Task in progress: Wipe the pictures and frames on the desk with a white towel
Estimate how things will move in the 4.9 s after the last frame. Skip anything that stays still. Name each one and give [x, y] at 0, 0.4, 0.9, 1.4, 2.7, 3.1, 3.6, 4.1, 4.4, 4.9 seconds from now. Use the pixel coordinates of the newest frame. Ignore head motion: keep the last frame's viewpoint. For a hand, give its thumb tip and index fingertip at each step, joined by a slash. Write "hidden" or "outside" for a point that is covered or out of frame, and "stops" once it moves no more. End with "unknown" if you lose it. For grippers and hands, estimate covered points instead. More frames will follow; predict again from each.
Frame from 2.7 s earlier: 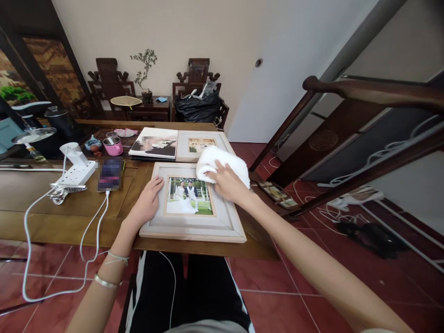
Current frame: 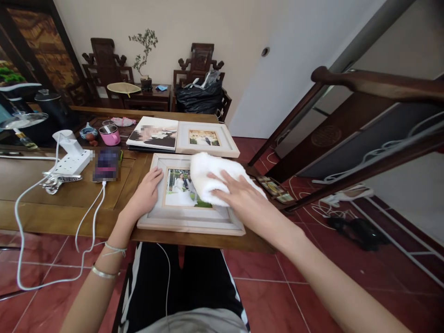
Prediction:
white towel: [222, 179] [218, 180] [217, 178] [219, 193] [210, 187] [205, 169] [198, 198] [189, 169] [192, 197] [189, 181]
right hand: [240, 200]/[207, 194] [224, 199]/[199, 191] [222, 197]/[199, 183] [224, 216]/[196, 204] [219, 210]/[189, 201] [208, 188]/[185, 180] [207, 222]/[175, 216] [194, 187]/[169, 183] [199, 220]/[168, 219] [193, 203]/[167, 198]

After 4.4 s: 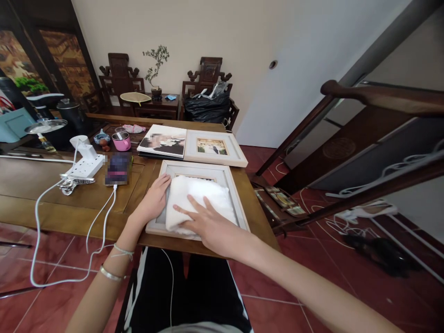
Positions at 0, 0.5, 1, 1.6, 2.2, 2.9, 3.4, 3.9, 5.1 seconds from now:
white towel: [200, 204] [197, 189] [240, 215] [213, 219] [207, 218] [241, 192] [255, 225] [225, 165] [236, 210]
right hand: [207, 227]/[175, 225] [200, 211]/[175, 204] [253, 244]/[213, 236] [218, 252]/[188, 243] [216, 250]/[184, 246] [258, 214]/[234, 212] [275, 261]/[240, 255] [227, 182]/[206, 170] [244, 236]/[212, 222]

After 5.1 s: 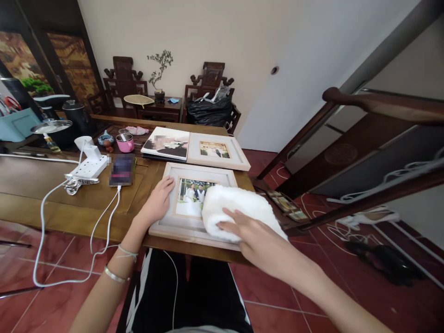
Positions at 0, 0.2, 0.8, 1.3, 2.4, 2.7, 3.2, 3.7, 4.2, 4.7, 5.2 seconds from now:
white towel: [239, 213] [232, 181] [232, 223] [223, 182] [200, 205] [199, 178] [196, 210] [214, 215] [224, 219] [212, 166] [203, 171]
left hand: [166, 195]/[177, 183] [165, 195]/[177, 183] [166, 194]/[177, 182] [166, 194]/[177, 182] [173, 186]/[175, 178] [171, 185]/[173, 174] [171, 185]/[176, 179] [168, 189]/[175, 181] [169, 191]/[176, 183] [175, 196]/[184, 190] [164, 199]/[183, 191]
right hand: [248, 239]/[216, 225] [229, 199]/[211, 184] [241, 252]/[205, 234] [222, 202]/[201, 190] [206, 227]/[178, 225] [192, 196]/[174, 188] [196, 236]/[170, 231] [217, 241]/[186, 240] [229, 250]/[196, 243] [218, 188]/[193, 175] [207, 182]/[186, 180]

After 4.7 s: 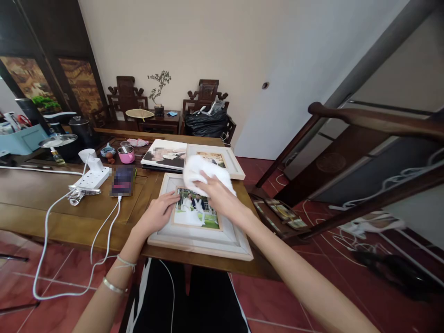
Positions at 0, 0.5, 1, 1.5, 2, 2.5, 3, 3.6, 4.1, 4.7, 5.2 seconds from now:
white towel: [207, 177] [200, 181] [237, 204] [231, 186] [245, 223] [231, 189] [233, 225] [231, 205] [232, 197] [239, 235] [223, 188]
left hand: [173, 205]/[182, 200] [163, 209]/[181, 201] [163, 207]/[179, 198] [167, 201]/[179, 193] [172, 198]/[178, 189] [170, 199]/[178, 189] [173, 198]/[178, 189] [168, 199]/[176, 190] [163, 203]/[179, 190] [173, 199]/[179, 190] [173, 199]/[178, 189]
right hand: [214, 197]/[190, 185] [203, 192]/[184, 190] [250, 223]/[218, 216] [237, 202]/[217, 191] [252, 248]/[217, 235] [227, 207]/[210, 194] [260, 255]/[217, 235] [234, 225]/[211, 213] [234, 217]/[211, 202] [247, 262]/[212, 246] [224, 205]/[203, 194]

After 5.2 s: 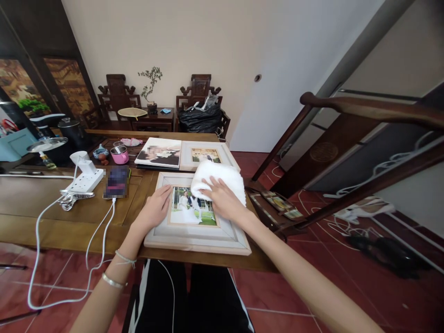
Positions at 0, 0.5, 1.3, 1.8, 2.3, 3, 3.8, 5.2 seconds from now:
white towel: [219, 184] [225, 218] [218, 222] [210, 183] [200, 214] [195, 213] [205, 219] [245, 233]
left hand: [169, 198]/[174, 188] [170, 199]/[175, 189] [169, 198]/[174, 188] [170, 198]/[175, 189] [168, 198]/[174, 189] [170, 193]/[172, 185] [167, 195]/[172, 187] [160, 203]/[174, 188]
right hand: [220, 202]/[199, 191] [235, 244]/[201, 234] [225, 246]/[193, 239] [211, 203]/[190, 193] [213, 237]/[182, 234] [201, 236]/[173, 234] [211, 244]/[183, 242] [258, 269]/[224, 264]

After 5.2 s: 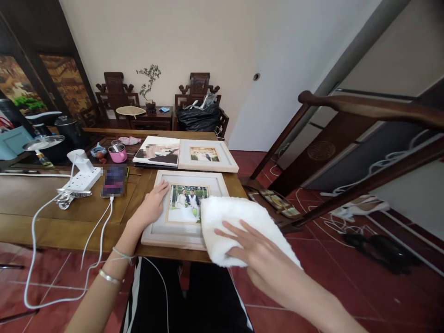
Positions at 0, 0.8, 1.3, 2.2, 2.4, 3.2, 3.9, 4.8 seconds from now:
white towel: [243, 230] [248, 233] [224, 178] [216, 182] [217, 197] [209, 179] [205, 184] [196, 182]
left hand: [158, 201]/[172, 186] [159, 200]/[172, 186] [159, 200]/[172, 187] [159, 200]/[172, 186] [159, 200]/[172, 185] [158, 200]/[171, 186] [158, 200]/[171, 186] [164, 194]/[170, 182]
right hand: [255, 265]/[222, 261] [263, 267]/[231, 261] [223, 194]/[207, 184] [214, 202]/[197, 190] [216, 220]/[195, 211] [209, 198]/[190, 192] [205, 204]/[185, 197] [194, 200]/[175, 192]

